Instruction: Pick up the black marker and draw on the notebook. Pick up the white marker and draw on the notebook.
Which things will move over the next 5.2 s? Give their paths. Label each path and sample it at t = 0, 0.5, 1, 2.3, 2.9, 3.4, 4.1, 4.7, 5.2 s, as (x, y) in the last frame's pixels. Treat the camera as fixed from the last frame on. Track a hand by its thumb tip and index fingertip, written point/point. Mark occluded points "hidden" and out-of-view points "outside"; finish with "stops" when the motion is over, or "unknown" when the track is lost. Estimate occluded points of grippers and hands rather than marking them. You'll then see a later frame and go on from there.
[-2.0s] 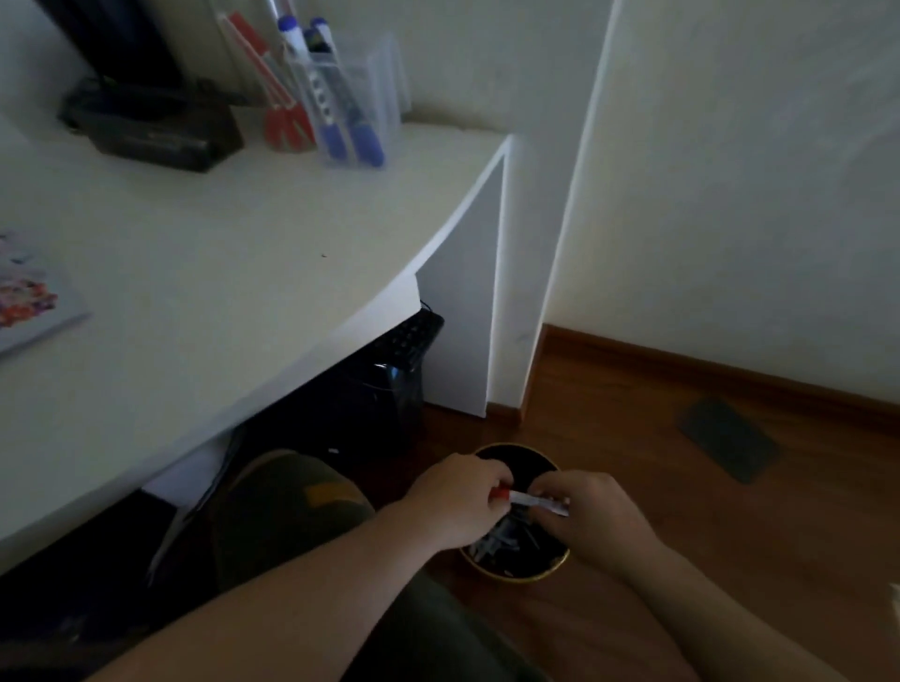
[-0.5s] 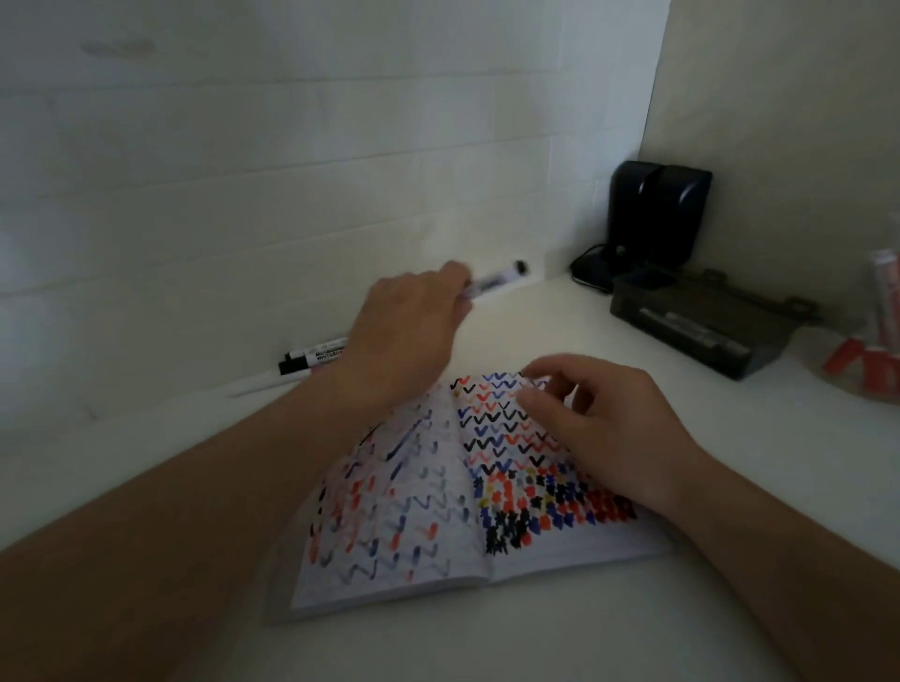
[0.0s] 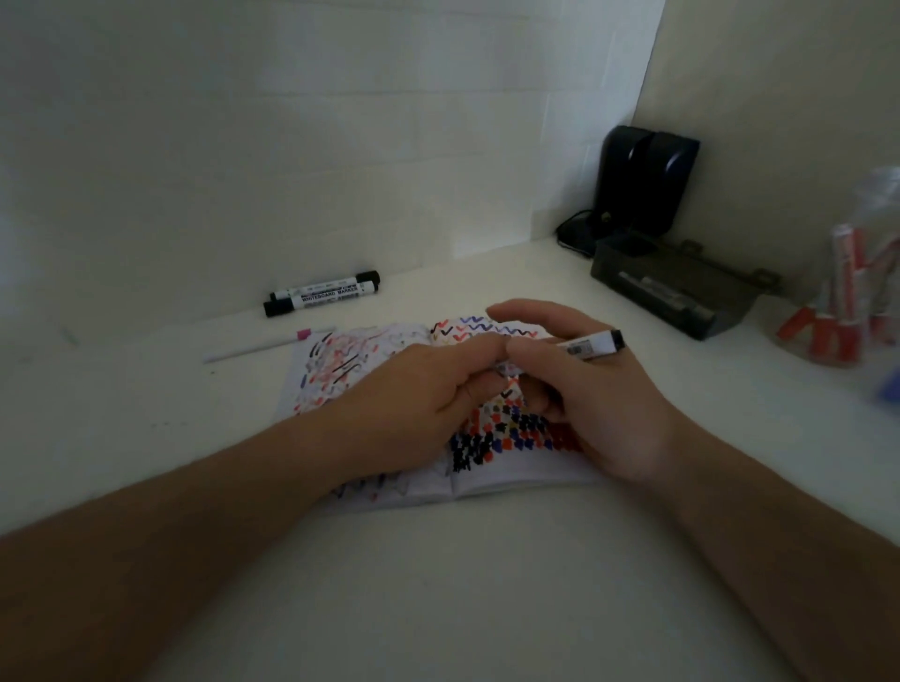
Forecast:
slim black marker with white barrel: (551, 352) (566, 340) (607, 396) (610, 395) (589, 365) (572, 365) (527, 396) (516, 378) (853, 649)
left hand: (505, 370)/(524, 362) (497, 380)/(495, 356) (492, 434)/(502, 428) (499, 437)/(504, 425) (463, 398)/(481, 358) (466, 399)/(490, 367) (447, 407)/(465, 384) (453, 369)/(472, 370) (793, 641)/(751, 602)
right hand: (514, 341)/(488, 315) (567, 340)/(519, 307) (530, 432)/(551, 432) (532, 423)/(565, 433) (613, 344)/(568, 357) (605, 352)/(559, 356) (552, 417)/(555, 403) (528, 397)/(530, 387) (862, 677)/(845, 633)

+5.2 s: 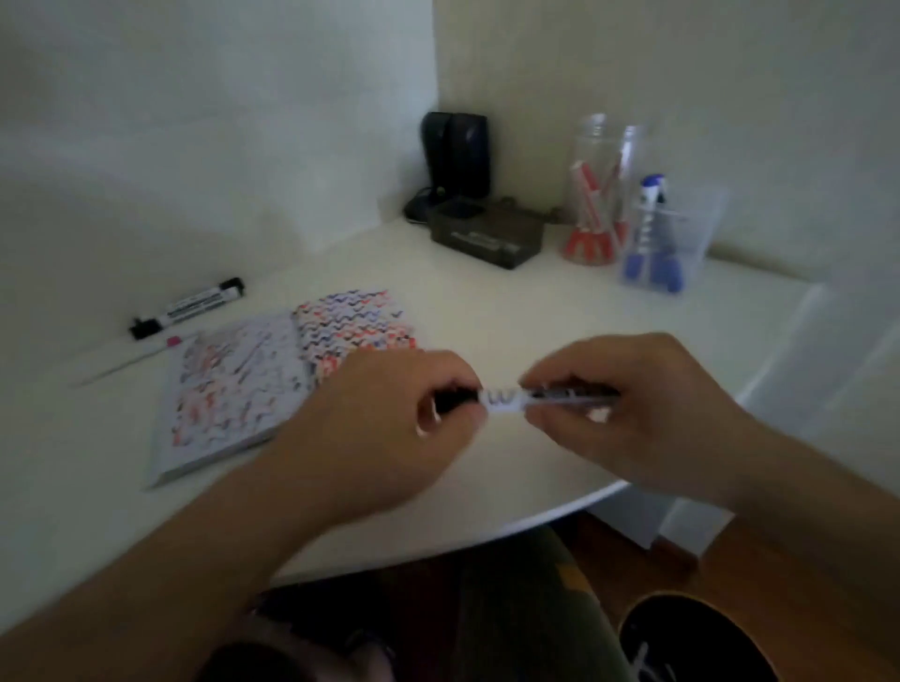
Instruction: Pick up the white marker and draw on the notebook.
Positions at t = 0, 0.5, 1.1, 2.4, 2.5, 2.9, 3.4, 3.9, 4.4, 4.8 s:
slim black marker with white barrel: (520, 399) outside hidden hidden hidden hidden hidden hidden hidden hidden
thin white marker with pink band: (138, 359) (138, 359) (138, 359) (372, 301) (373, 302) (373, 304) (418, 303) (426, 320) stops
left hand: (481, 403)/(477, 398) outside/(749, 670) (643, 372)/(658, 351) (314, 319)/(308, 321) (321, 322)/(330, 324) (335, 315)/(350, 315) (352, 367)/(356, 356) stops
right hand: (526, 412)/(519, 395) outside (674, 430)/(660, 387) (337, 258)/(318, 282) (342, 272)/(324, 282) (349, 294)/(309, 275) (352, 356)/(372, 342) (369, 361)/(387, 358) stops

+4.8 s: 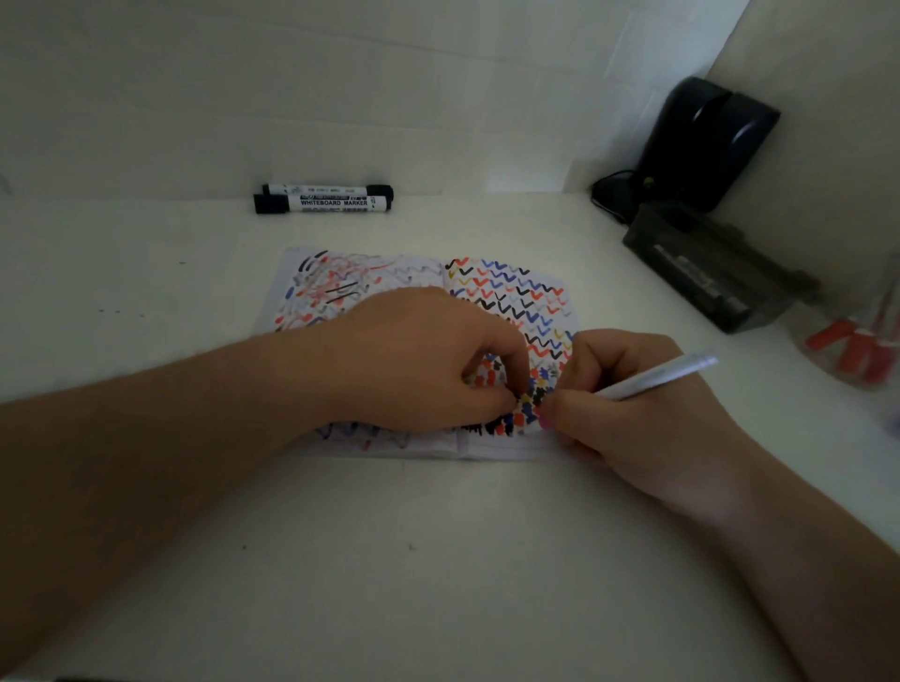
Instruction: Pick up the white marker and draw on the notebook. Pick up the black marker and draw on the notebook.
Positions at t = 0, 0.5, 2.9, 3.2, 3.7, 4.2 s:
thin white marker with pink band: (637, 382) (630, 334) hidden hidden outside outside
left hand: (525, 401)/(532, 392) (487, 348)/(502, 339) outside outside outside outside
right hand: (547, 401)/(578, 413) (643, 333)/(578, 336) outside unknown

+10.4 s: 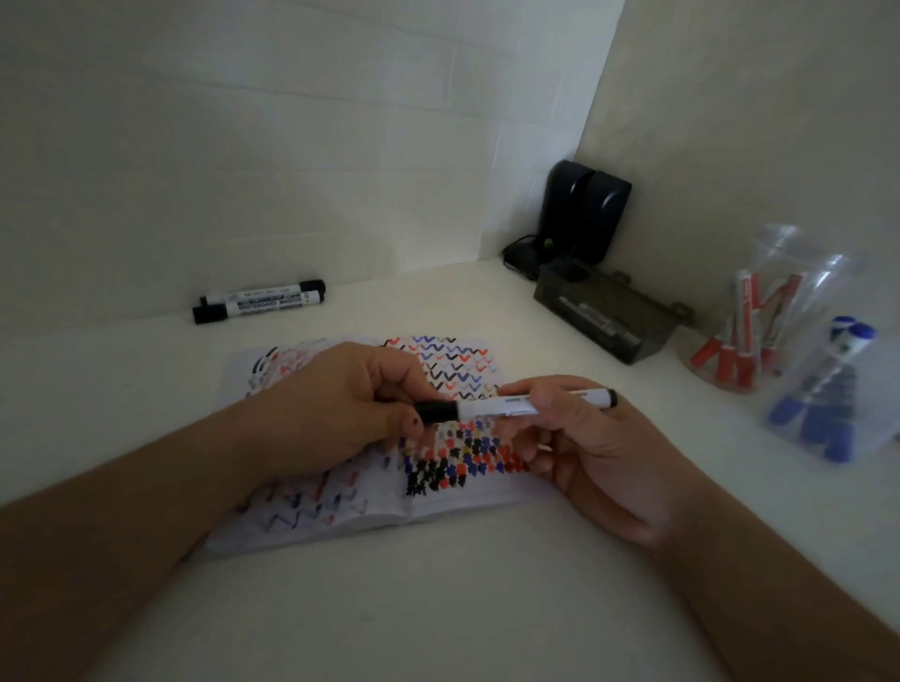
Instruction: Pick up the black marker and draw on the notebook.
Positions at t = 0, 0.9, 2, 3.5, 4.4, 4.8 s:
slim black marker with white barrel: (509, 406) (600, 295) hidden hidden hidden hidden
black whiteboard marker with bold label: (259, 305) (259, 305) (480, 369) (563, 412) (575, 391) (536, 390)
left hand: (421, 431)/(436, 422) (434, 411)/(440, 397) (456, 378)/(474, 376) (466, 513)/(472, 449) (409, 405)/(450, 369) (428, 426)/(439, 400)
right hand: (520, 397)/(495, 404) (603, 306)/(576, 286) (486, 329)/(449, 327) (492, 447)/(520, 456) (501, 412)/(527, 411) (562, 387)/(500, 391)

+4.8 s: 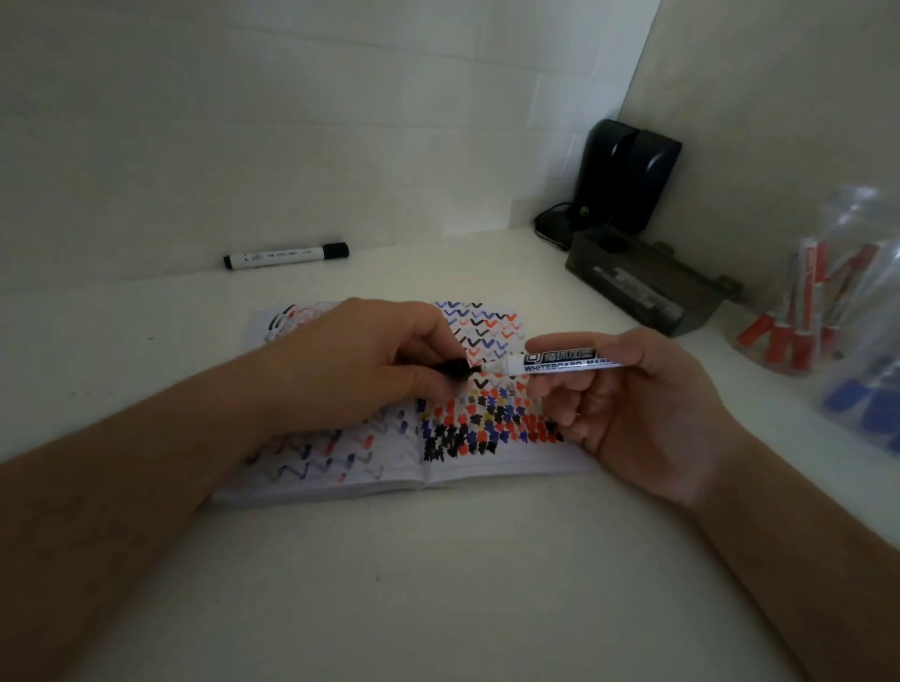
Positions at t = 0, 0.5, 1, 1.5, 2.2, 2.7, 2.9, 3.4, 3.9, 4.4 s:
black whiteboard marker with bold label: (565, 360) (519, 366) (524, 374) (668, 251) hidden hidden hidden hidden hidden hidden
black marker with white barrel: (287, 256) (287, 256) (287, 256) (287, 256) (295, 251) (369, 225) (474, 326) (534, 340) (538, 336) (642, 297)
left hand: (448, 393)/(461, 366) (447, 337)/(467, 362) (455, 353)/(457, 378) (509, 427)/(534, 380) (287, 288)/(278, 248) (360, 229)/(349, 217) (501, 345)/(485, 298) (501, 360)/(485, 355) (506, 352)/(481, 361) (467, 418)/(491, 383)
right hand: (595, 356)/(526, 358) (541, 375)/(523, 360) (547, 380)/(525, 371) (690, 269)/(672, 250) (460, 361)/(437, 338) (482, 324)/(491, 236) (458, 354)/(454, 271) (511, 328)/(479, 307) (497, 329)/(469, 294) (619, 295)/(592, 304)

